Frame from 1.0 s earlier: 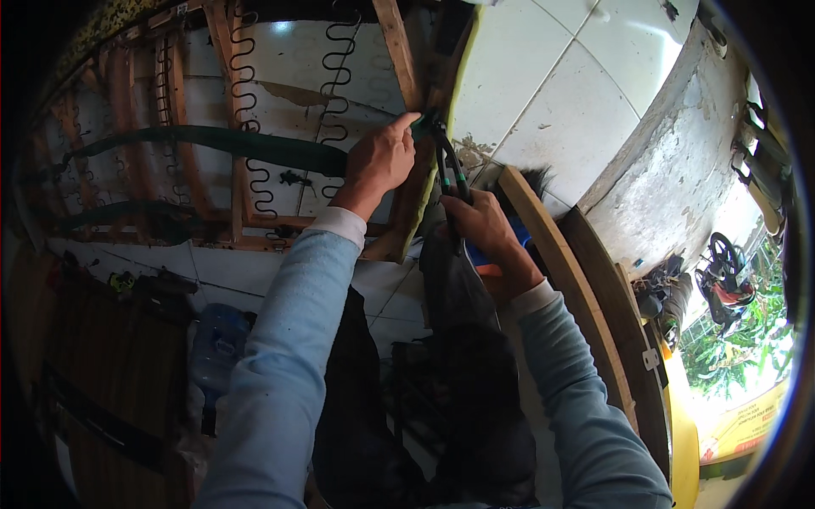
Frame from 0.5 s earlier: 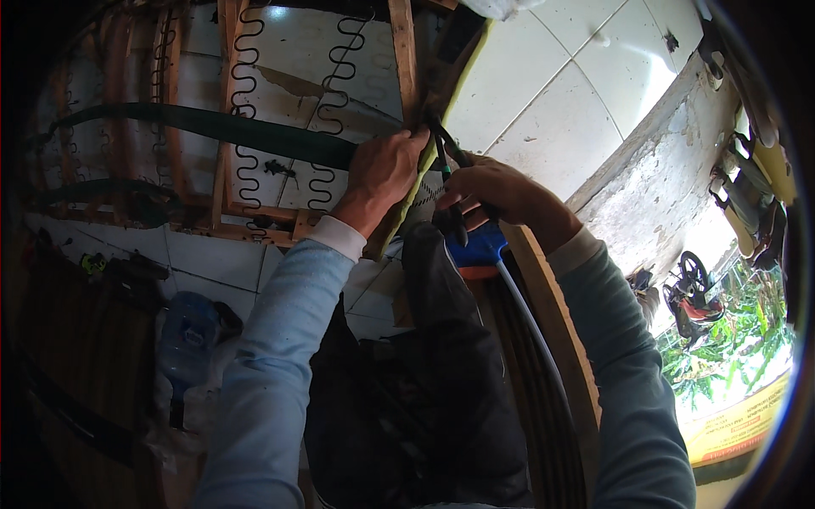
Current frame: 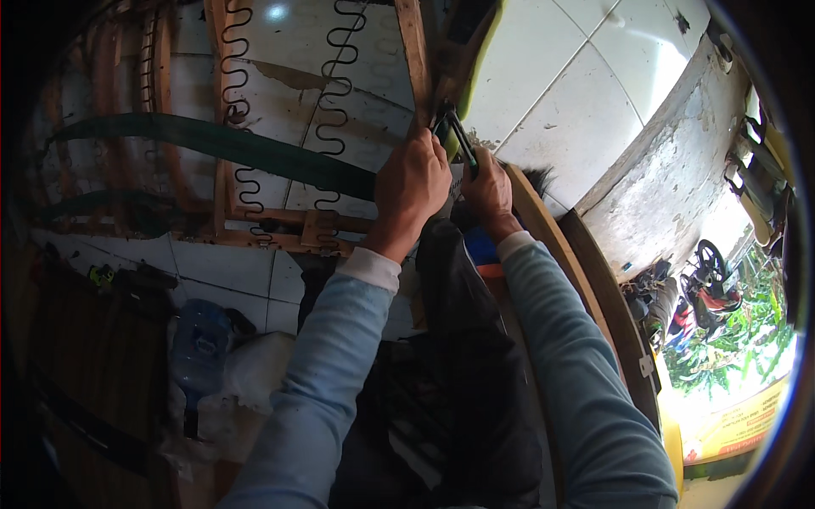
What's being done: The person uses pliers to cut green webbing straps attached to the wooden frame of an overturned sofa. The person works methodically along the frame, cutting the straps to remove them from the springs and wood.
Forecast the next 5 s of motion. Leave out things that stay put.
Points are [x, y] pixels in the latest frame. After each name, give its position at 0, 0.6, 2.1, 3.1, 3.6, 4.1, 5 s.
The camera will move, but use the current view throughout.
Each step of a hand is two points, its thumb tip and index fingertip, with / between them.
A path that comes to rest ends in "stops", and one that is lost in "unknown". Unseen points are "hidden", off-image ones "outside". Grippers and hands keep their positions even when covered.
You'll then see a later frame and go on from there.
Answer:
black pliers with green-banded handles: [457, 135] [358, 322] [461, 213] [463, 151] [455, 128] [444, 157] [465, 144]
long green webbing strap: [214, 139] [163, 114] [157, 73] stops
left hand: [437, 140]/[429, 141] [296, 327]/[277, 328] [421, 149]/[438, 101] [377, 402]/[346, 378] [371, 390]/[347, 369] stops
right hand: [465, 161]/[473, 149] [414, 337]/[402, 318] [446, 237]/[442, 227] [472, 143]/[449, 147] [454, 99]/[454, 107] [427, 173]/[425, 175] [467, 128]/[456, 132]

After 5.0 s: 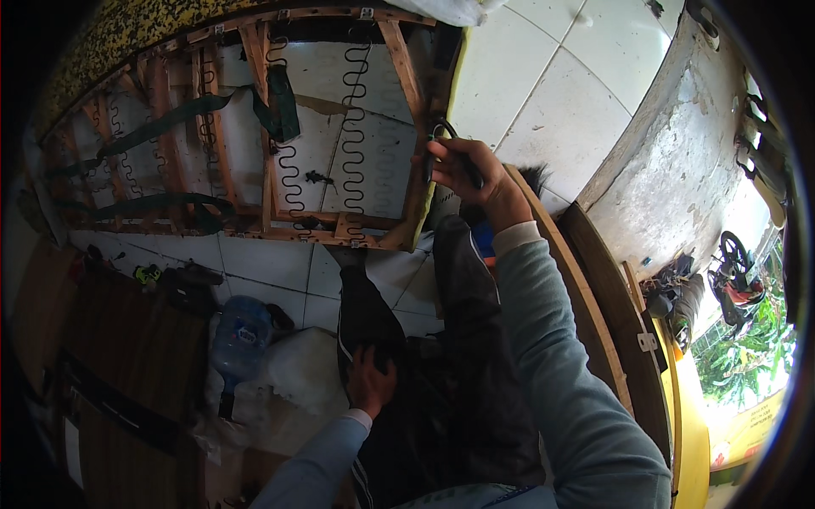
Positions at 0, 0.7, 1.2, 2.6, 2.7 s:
black pliers with green-banded handles: [446, 150] [444, 146] [410, 204] [414, 189] [416, 190]
left hand: [390, 364]/[371, 347] [387, 363]/[368, 346] [386, 357]/[367, 344] [209, 208]/[188, 214] [199, 205]/[177, 212]
right hand: [447, 138]/[438, 142] [432, 128]/[428, 136] [413, 223]/[415, 222] [407, 209]/[408, 205] [406, 211]/[406, 208]

